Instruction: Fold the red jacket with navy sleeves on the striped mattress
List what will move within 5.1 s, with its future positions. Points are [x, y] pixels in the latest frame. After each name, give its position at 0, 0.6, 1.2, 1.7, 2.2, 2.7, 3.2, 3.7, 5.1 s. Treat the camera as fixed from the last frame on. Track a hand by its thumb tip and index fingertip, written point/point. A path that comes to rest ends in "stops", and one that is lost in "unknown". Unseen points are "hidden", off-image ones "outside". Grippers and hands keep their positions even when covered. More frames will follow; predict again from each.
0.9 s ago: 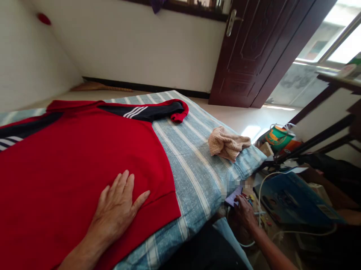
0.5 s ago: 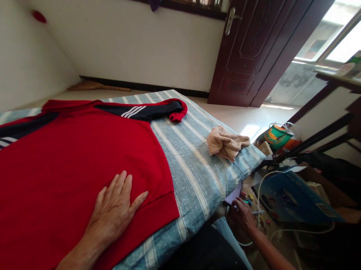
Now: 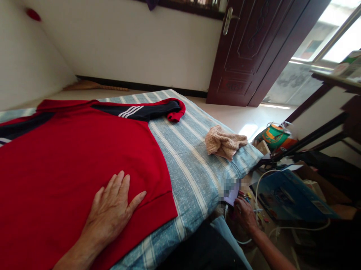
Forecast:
right hand: [236, 204]/[234, 204] [235, 204]/[231, 203] [234, 199]/[231, 197] [235, 198]/[232, 197] [236, 194]/[233, 193] [235, 201]/[232, 199] [225, 212]/[220, 209] [222, 216]/[217, 215] [228, 214]/[225, 211]

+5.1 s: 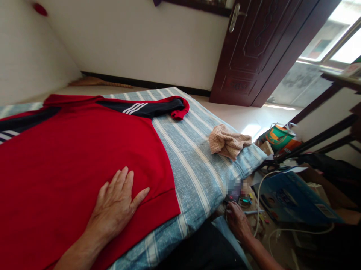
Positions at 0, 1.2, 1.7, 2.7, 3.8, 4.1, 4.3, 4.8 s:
left hand: [142, 191]/[129, 174] [143, 192]/[131, 175] [126, 195]/[112, 178] [120, 188]/[110, 172] [119, 116]/[113, 114] [119, 114]/[112, 111] [120, 114]/[113, 111] [122, 114]/[117, 110]
right hand: [229, 213]/[226, 210] [165, 244]/[170, 248] [110, 168]/[119, 169] [123, 159]/[127, 152] [137, 152]/[133, 149] stops

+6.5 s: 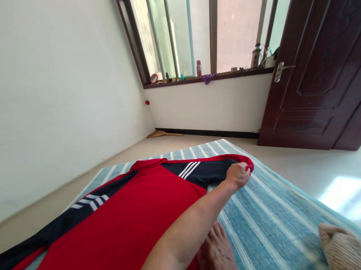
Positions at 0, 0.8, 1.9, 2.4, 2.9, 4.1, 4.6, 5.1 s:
red jacket with navy sleeves: [135, 212] [139, 229] [106, 257] [108, 262] outside outside outside outside
left hand: [248, 169]/[249, 170] [117, 168]/[119, 166] [46, 185]/[48, 186] [48, 183]/[48, 181] unknown
right hand: [201, 239]/[192, 225] [212, 238]/[207, 226] outside outside outside/[162, 269] outside unknown

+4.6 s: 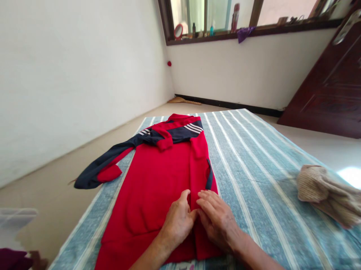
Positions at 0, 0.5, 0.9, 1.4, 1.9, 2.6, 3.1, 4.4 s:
left hand: [195, 210]/[192, 191] [190, 201]/[190, 189] [209, 156]/[210, 153] [206, 156]/[205, 153] [210, 173]/[206, 174] [208, 170]/[205, 168] [202, 171]/[205, 157] [216, 179]/[211, 165]
right hand: [202, 210]/[193, 205] [200, 224]/[191, 213] [194, 227]/[188, 217] [190, 225]/[188, 215] [194, 226]/[188, 217] [192, 227]/[187, 219] [186, 233]/[185, 220] [197, 238]/[192, 220]

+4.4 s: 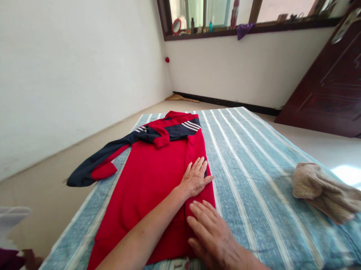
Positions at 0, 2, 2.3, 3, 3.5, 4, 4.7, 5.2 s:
red jacket with navy sleeves: [158, 175] [158, 175] [158, 175] [154, 164] [154, 163] [154, 162] [153, 157] [153, 157]
left hand: [213, 177]/[207, 163] [182, 162]/[183, 155] [179, 139]/[182, 137] [178, 139]/[179, 140] [186, 135]/[182, 138] [187, 136]/[182, 138] [183, 138]/[181, 139] [199, 126]/[197, 122]
right hand: [192, 236]/[187, 218] [180, 151]/[183, 143] [180, 151]/[182, 143] [180, 152]/[185, 140] [181, 152]/[185, 140] [181, 151]/[186, 140] [179, 149]/[185, 140] [181, 148]/[185, 139]

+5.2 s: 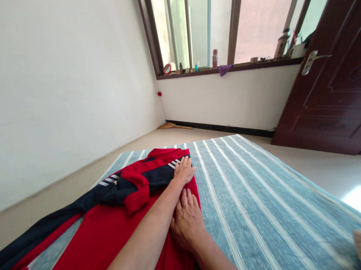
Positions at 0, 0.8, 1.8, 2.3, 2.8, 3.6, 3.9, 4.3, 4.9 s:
left hand: [194, 167]/[192, 162] [189, 161]/[188, 156] [190, 159]/[190, 155] [181, 160]/[182, 158] [166, 213]/[171, 200] outside outside outside/[168, 261] [179, 251]/[169, 264]
right hand: [169, 215]/[175, 193] [168, 213]/[175, 194] [167, 214]/[176, 194] [165, 215]/[175, 193] [167, 216]/[176, 195] [175, 265]/[183, 244] outside/[189, 260] outside/[187, 267] outside

